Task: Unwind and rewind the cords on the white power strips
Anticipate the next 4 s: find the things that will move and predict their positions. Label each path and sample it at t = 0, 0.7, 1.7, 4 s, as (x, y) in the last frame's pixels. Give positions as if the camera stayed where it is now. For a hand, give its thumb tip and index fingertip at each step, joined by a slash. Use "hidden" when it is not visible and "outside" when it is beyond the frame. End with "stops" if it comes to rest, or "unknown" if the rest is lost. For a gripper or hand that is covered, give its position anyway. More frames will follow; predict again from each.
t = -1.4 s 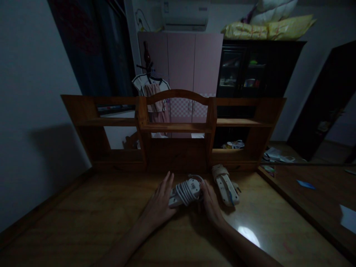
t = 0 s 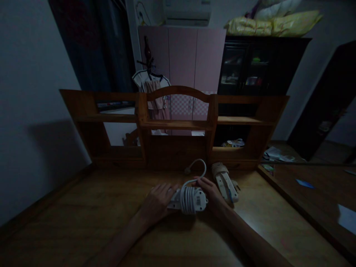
white power strip with cord: (187, 200) (167, 176) (189, 207) (187, 211)
left hand: (179, 209)/(179, 186) (166, 186)/(157, 169) (178, 212)/(182, 187) (175, 210)/(173, 184)
right hand: (199, 181)/(195, 179) (199, 180)/(195, 179) (198, 181)/(192, 180) (190, 194)/(187, 189)

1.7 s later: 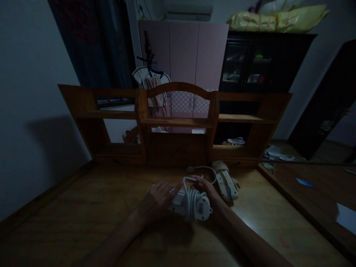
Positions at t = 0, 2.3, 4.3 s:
white power strip with cord: (189, 204) (186, 207) (162, 174)
left hand: (178, 209)/(182, 184) (175, 207)/(173, 181) (164, 185)/(155, 168)
right hand: (198, 178)/(192, 177) (190, 191)/(187, 186) (174, 176)/(173, 178)

